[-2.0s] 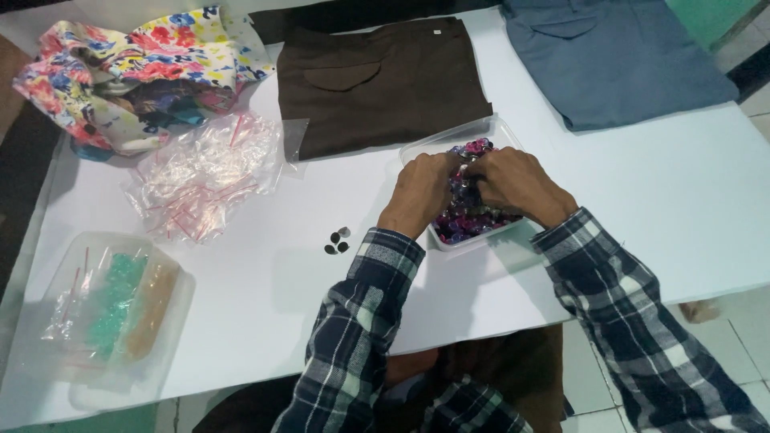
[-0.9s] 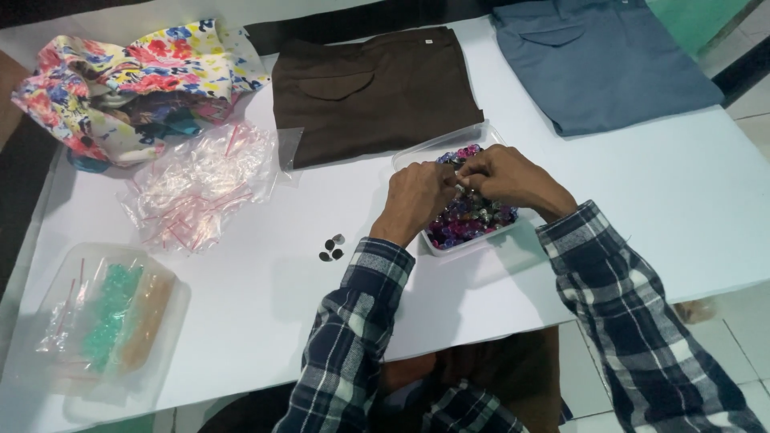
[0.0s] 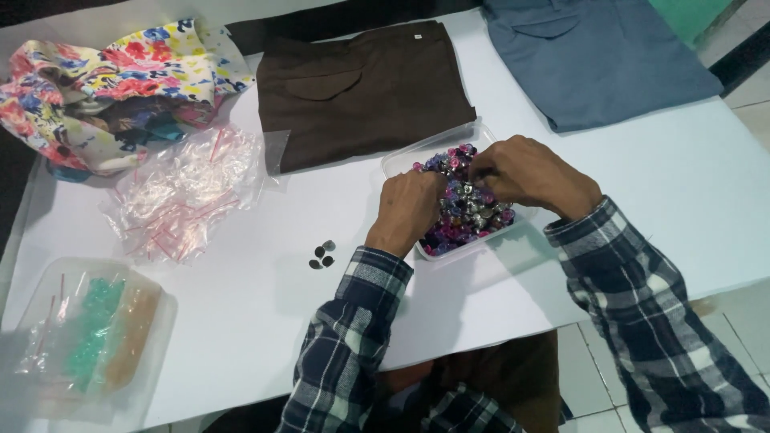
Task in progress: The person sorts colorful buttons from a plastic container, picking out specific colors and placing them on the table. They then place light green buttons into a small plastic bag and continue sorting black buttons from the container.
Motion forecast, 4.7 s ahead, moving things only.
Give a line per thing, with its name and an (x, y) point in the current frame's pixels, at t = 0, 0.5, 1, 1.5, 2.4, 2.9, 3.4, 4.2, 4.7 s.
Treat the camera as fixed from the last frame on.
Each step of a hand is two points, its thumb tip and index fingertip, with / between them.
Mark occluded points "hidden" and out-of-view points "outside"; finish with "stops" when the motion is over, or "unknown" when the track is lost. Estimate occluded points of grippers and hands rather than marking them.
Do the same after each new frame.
left hand: (429, 200)/(436, 197) (436, 197)/(445, 186) (438, 196)/(446, 181) (437, 195)/(446, 182) (426, 199)/(442, 176) (419, 199)/(440, 180) (425, 201)/(440, 177) (430, 191)/(442, 174) (447, 189)/(459, 169)
right hand: (483, 183)/(475, 178) (471, 170)/(461, 163) (471, 184)/(461, 179) (470, 191)/(457, 175) (469, 209)/(461, 199) (458, 179)/(448, 162) (462, 192)/(451, 182) (460, 186)/(449, 181) (457, 181)/(451, 184)

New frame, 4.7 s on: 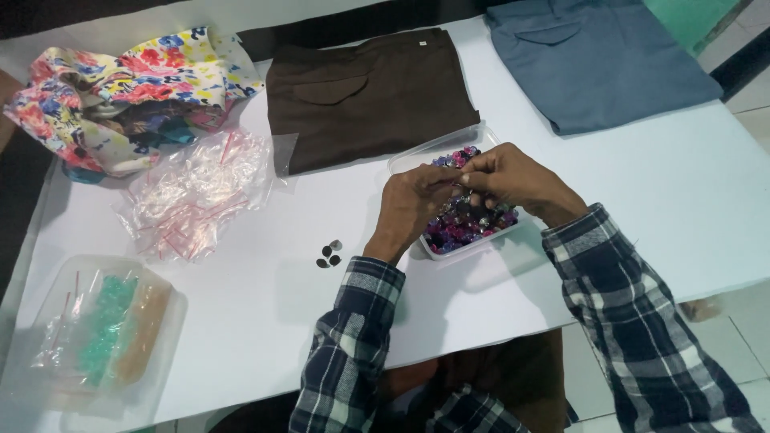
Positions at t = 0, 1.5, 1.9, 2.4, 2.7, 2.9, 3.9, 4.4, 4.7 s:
left hand: (452, 189)/(464, 170) (446, 197)/(456, 187) (456, 198)/(464, 180) (448, 184)/(465, 170) (445, 185)/(462, 171) (445, 186)/(457, 171) (437, 184)/(447, 170) (435, 189)/(449, 174) (433, 187)/(452, 155)
right hand: (462, 182)/(456, 185) (472, 188)/(457, 177) (464, 188)/(462, 177) (495, 211)/(479, 201) (485, 190)/(471, 187) (484, 178)/(472, 172) (475, 198)/(460, 193) (467, 181)/(454, 166) (476, 192)/(461, 181)

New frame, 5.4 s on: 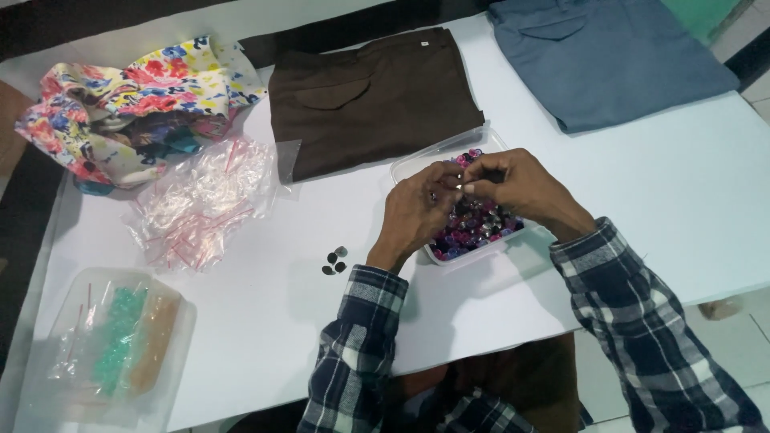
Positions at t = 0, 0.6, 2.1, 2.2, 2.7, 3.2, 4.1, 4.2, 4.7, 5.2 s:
black button: (458, 183) (456, 177) (351, 270) stops
left hand: (457, 196)/(464, 170) (458, 188)/(461, 166) (463, 234)/(470, 231) (473, 240)/(481, 244) (446, 225)/(468, 213) (461, 255)/(461, 261) (431, 207)/(455, 186) (433, 199)/(454, 184) (434, 200)/(449, 189) (441, 211)/(455, 208)
right hand: (467, 190)/(457, 181) (475, 178)/(464, 164) (512, 211)/(502, 217) (517, 218)/(505, 224) (505, 203)/(475, 189) (489, 234)/(488, 246) (503, 185)/(481, 168) (499, 187)/(482, 175) (483, 215)/(471, 212) (497, 213)/(493, 211)

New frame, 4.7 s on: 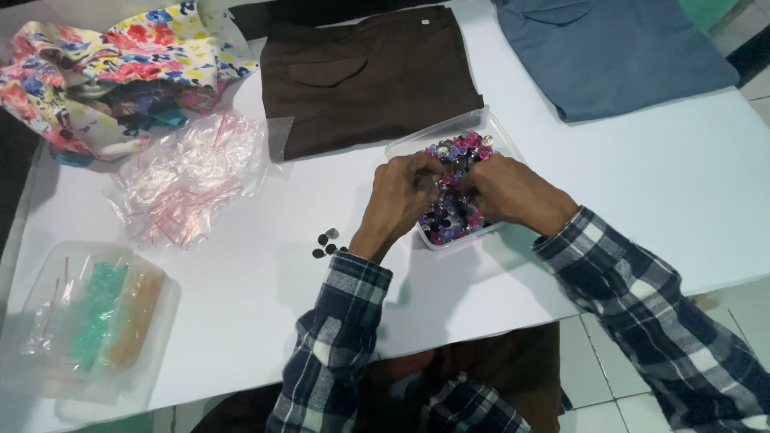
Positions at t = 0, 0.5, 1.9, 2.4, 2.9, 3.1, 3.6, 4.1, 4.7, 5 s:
left hand: (430, 182)/(446, 172) (437, 195)/(450, 192) (461, 184)/(479, 170) (468, 174)/(476, 172) (466, 177)/(474, 180) (466, 179)/(474, 182) (455, 168)/(464, 160) (439, 174)/(452, 168) (415, 193)/(434, 183) (427, 184)/(430, 185)
right hand: (478, 201)/(466, 197) (493, 199)/(488, 197) (488, 181)/(472, 169) (492, 170)/(479, 161) (488, 176)/(475, 167) (487, 179)/(474, 170) (483, 189)/(470, 181) (489, 193)/(481, 188) (474, 186)/(467, 184) (473, 197)/(462, 193)

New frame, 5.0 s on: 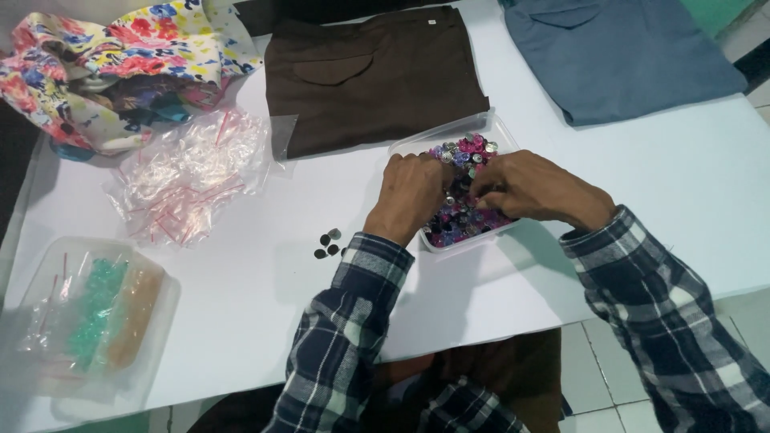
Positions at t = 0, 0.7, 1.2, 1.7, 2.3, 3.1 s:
left hand: (433, 187)/(436, 187) (443, 197)/(462, 179) (426, 185)/(430, 183) (425, 189)/(432, 189) (443, 188)/(452, 168) (447, 171)/(462, 155)
right hand: (480, 201)/(469, 197) (476, 204)/(467, 197) (471, 189)/(461, 184) (472, 175)/(461, 172) (467, 170)/(460, 172) (463, 174)/(454, 167)

